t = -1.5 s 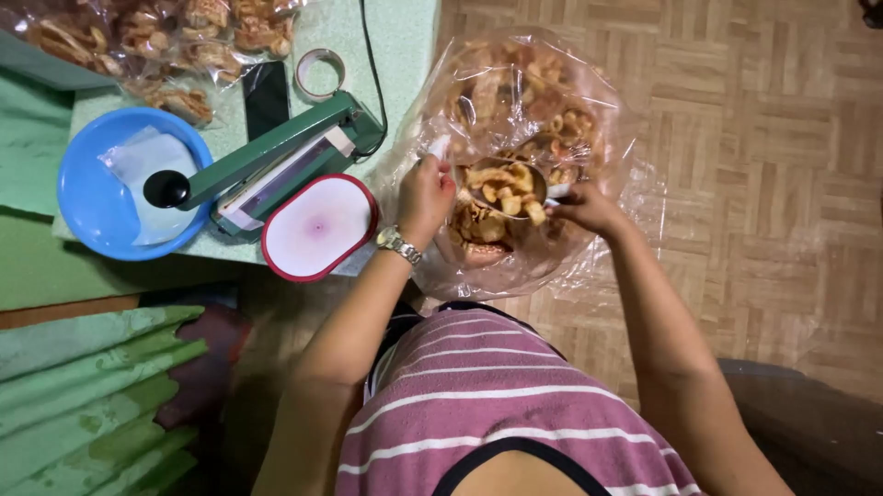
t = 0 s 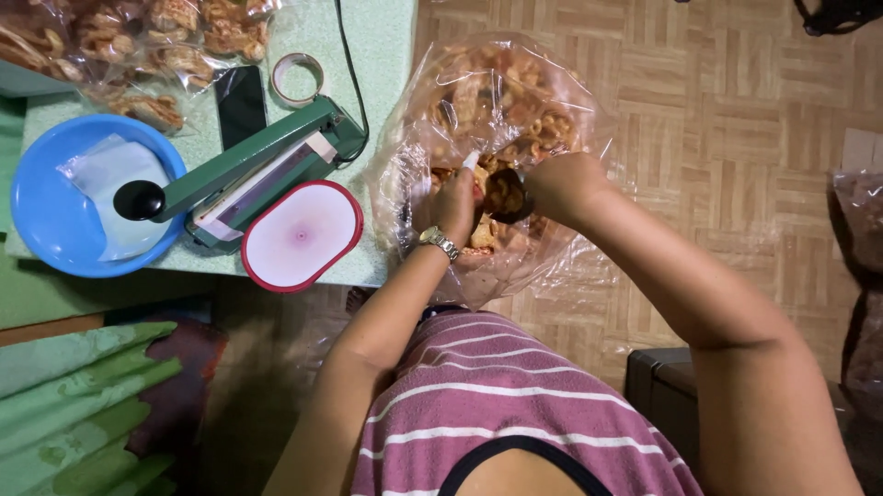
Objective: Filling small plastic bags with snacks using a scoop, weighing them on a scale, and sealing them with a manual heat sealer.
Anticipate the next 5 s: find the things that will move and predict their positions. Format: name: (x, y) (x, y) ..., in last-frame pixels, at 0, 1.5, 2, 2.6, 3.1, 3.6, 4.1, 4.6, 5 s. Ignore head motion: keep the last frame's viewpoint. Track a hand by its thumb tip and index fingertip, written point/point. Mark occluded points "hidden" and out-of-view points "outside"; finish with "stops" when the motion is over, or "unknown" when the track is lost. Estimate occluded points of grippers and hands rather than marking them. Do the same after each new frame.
metal scoop: (508, 194) hidden hidden (490, 209) stops
small clear plastic snack bag: (476, 190) (462, 186) (461, 192) (462, 207) (467, 210) (471, 199) (431, 198) (435, 197) (464, 204)
left hand: (474, 192)/(473, 192) (455, 199)/(445, 167) (457, 199)/(446, 181) (454, 190)/(434, 169) (491, 240)/(484, 187) (470, 218)/(473, 184) (442, 223)/(427, 187) (441, 222)/(426, 190) (458, 227)/(450, 199)
right hand: (540, 206)/(548, 200) (469, 204)/(479, 165) (467, 217)/(456, 185) (490, 218)/(487, 186) (477, 215)/(454, 189) (475, 180)/(472, 147) (484, 244)/(472, 226) (521, 207)/(529, 165) (501, 218)/(498, 164)

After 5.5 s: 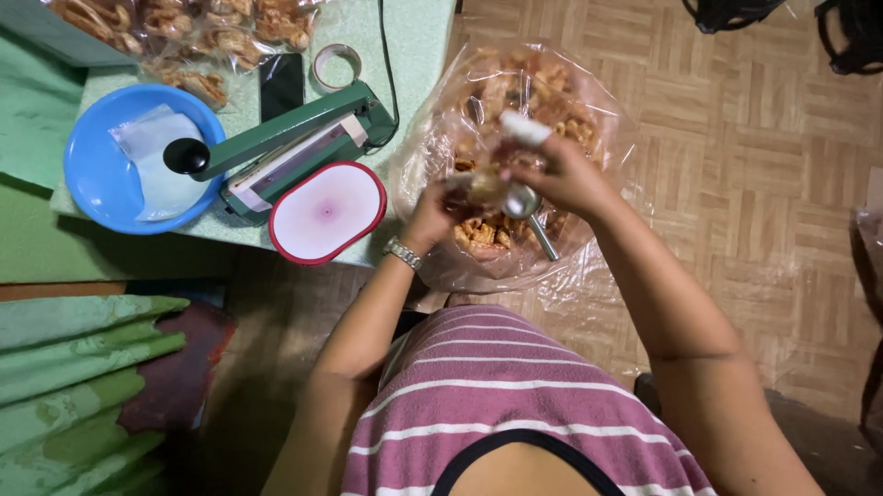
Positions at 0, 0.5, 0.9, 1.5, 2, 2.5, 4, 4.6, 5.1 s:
small clear plastic snack bag: (480, 187) (427, 171) (429, 170) (442, 174) (471, 174) (454, 177) (263, 178) (261, 188) (261, 188)
left hand: (481, 212)/(475, 188) (439, 204)/(415, 185) (436, 203)/(414, 185) (447, 204)/(428, 187) (470, 201)/(463, 171) (458, 209)/(450, 178) (303, 217)/(239, 139) (252, 191)/(233, 170) (250, 184)/(237, 170)
right hand: (512, 180)/(509, 150) (499, 180)/(500, 176) (501, 175)/(497, 178) (513, 158)/(520, 142) (498, 149)/(503, 103) (475, 188)/(466, 124) (267, 201)/(263, 139) (274, 191)/(268, 156) (271, 182)/(253, 145)

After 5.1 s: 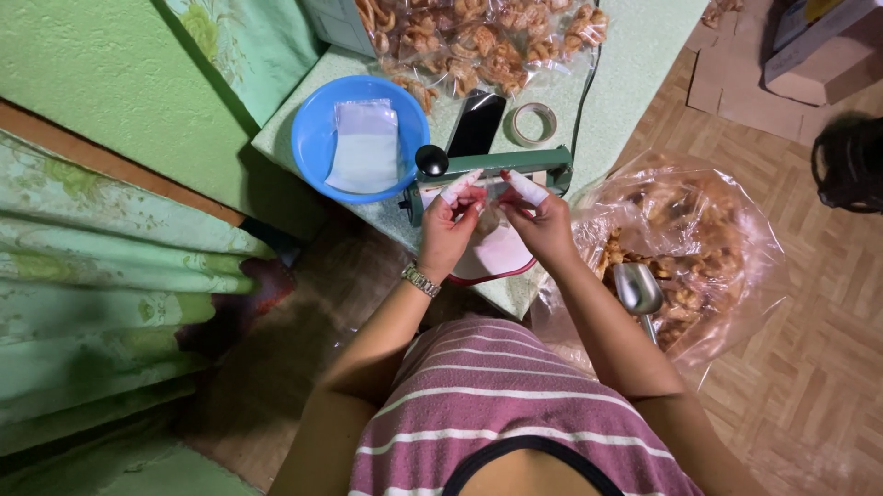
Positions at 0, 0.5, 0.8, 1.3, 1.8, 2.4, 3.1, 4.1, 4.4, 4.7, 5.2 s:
small clear plastic snack bag: (490, 211) (475, 214) (445, 225) (440, 214) (487, 219) (481, 216) (479, 203) (504, 184) (465, 103) (456, 24) hidden
small clear plastic snack bag: hidden hidden hidden hidden hidden hidden hidden (357, 135) (357, 135) (357, 135) (377, 124)
left hand: (482, 204)/(483, 190) (476, 206)/(468, 198) (407, 213)/(394, 204) (387, 192)/(370, 173) (442, 177)/(457, 164) (457, 137)/(439, 147) (443, 115)/(429, 137) (410, 103)/(410, 130) (391, 188)/(381, 191) (377, 194)/(374, 202) (365, 103)/(378, 95)
right hand: (497, 208)/(504, 174) (484, 213)/(481, 174) (452, 206)/(452, 195) (412, 157)/(414, 149) (477, 158)/(472, 158) (472, 150)/(486, 152) (476, 204)/(496, 209) (521, 206)/(512, 161) (508, 99)/(493, 108) (457, 57)/(465, 23) (639, 200)/(645, 186)

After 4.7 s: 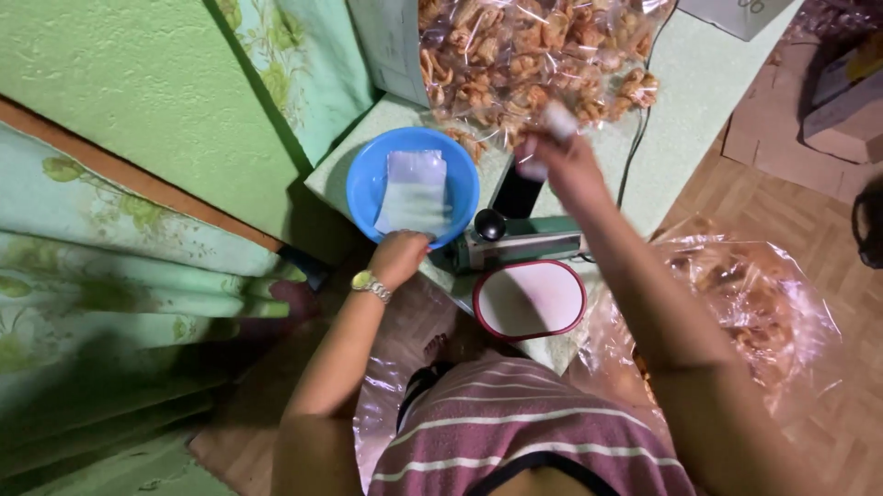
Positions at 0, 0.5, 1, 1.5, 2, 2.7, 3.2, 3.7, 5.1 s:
metal scoop: (677, 351) (677, 351) (677, 354) (664, 349) (650, 354) (632, 360) (643, 369) (692, 371) (707, 371)
small clear plastic snack bag: (413, 193) (437, 187) (671, 273) (647, 328) (642, 328) (639, 334) (693, 352) (685, 347) (705, 358)
left hand: (426, 247)/(422, 254) (428, 167)/(443, 162) (675, 266)/(688, 258) (651, 326)/(657, 318) (635, 321)/(642, 317) (633, 317)/(633, 318) (697, 345)/(704, 346) (676, 339)/(677, 332) (698, 352)/(697, 351)
right hand: (531, 141)/(538, 108) (698, 282)/(704, 266) (675, 400)/(689, 407) (682, 387)/(685, 384) (679, 388)/(686, 388) (667, 397)/(674, 389) (676, 397)/(680, 390) (722, 417)/(729, 407) (766, 424)/(780, 424)

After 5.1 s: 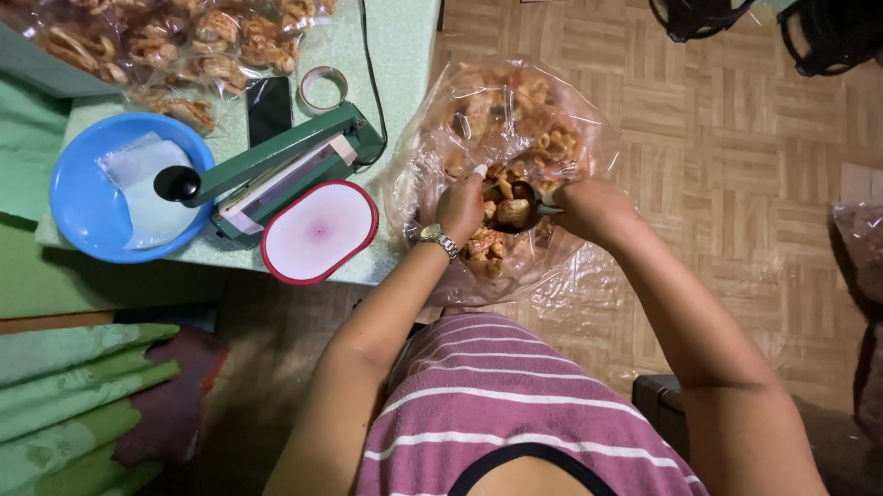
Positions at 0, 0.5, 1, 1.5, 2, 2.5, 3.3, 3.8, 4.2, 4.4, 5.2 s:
metal scoop: (519, 207) (522, 208) (540, 213) (494, 210) stops
small clear plastic snack bag: (491, 197) (494, 200) (465, 195) (481, 195) (460, 203) (467, 192) (357, 167) (284, 176) (296, 210) (284, 208) (274, 209)
left hand: (482, 196)/(482, 195) (486, 208)/(483, 191) (445, 190)/(445, 185) (470, 188)/(474, 164) (461, 166)/(463, 139) (470, 163)/(469, 141) (370, 221)/(362, 177) (316, 227)/(272, 159) (329, 246)/(290, 197) (322, 239)/(274, 190) (274, 191)/(262, 178)
right hand: (553, 226)/(566, 219) (561, 228)/(571, 219) (570, 242)/(580, 241) (488, 200)/(501, 157) (492, 207)/(490, 170) (510, 158)/(514, 118) (349, 137)/(346, 78) (316, 201)/(307, 152) (315, 231)/(306, 187) (313, 237)/(297, 184) (277, 185)/(268, 142)

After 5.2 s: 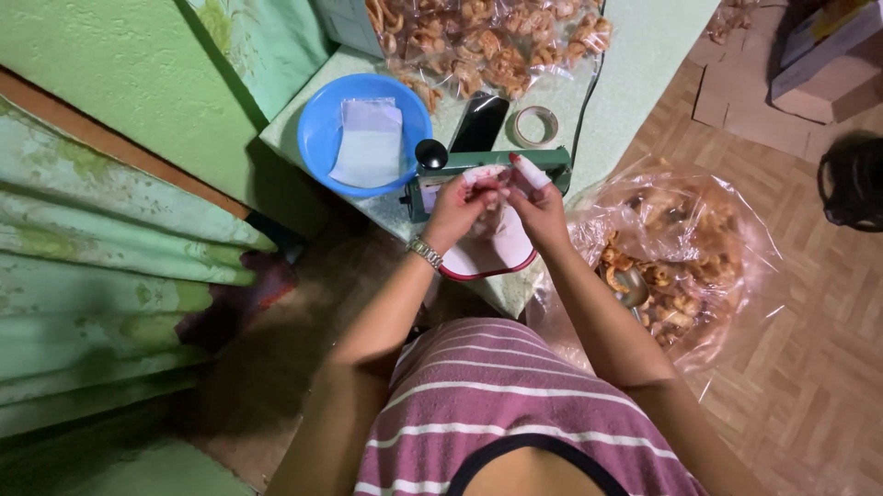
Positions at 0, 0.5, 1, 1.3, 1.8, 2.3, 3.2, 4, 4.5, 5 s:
small clear plastic snack bag: (494, 209) (500, 208) (480, 199) (426, 205) (459, 217) (481, 220) (473, 202) (476, 204) (473, 216) (466, 227)
green manual heat sealer: (488, 175) (488, 175) (488, 175) (488, 175) (488, 175) (488, 175) (484, 165) (486, 167) (482, 172) (470, 173)
left hand: (498, 195)/(496, 180) (494, 192)/(497, 181) (458, 191)/(453, 181) (384, 200)/(368, 181) (426, 182)/(422, 153) (444, 175)/(456, 160) (442, 115)/(427, 131) (447, 112)/(429, 131) (465, 95)/(450, 118) (397, 164)/(386, 164)
right hand: (503, 191)/(518, 156) (512, 199)/(518, 162) (500, 196)/(503, 165) (424, 178)/(412, 171) (459, 154)/(467, 150) (476, 157)/(477, 158) (505, 142)/(513, 142) (469, 207)/(474, 202) (476, 233)/(480, 214) (491, 246)/(470, 221)

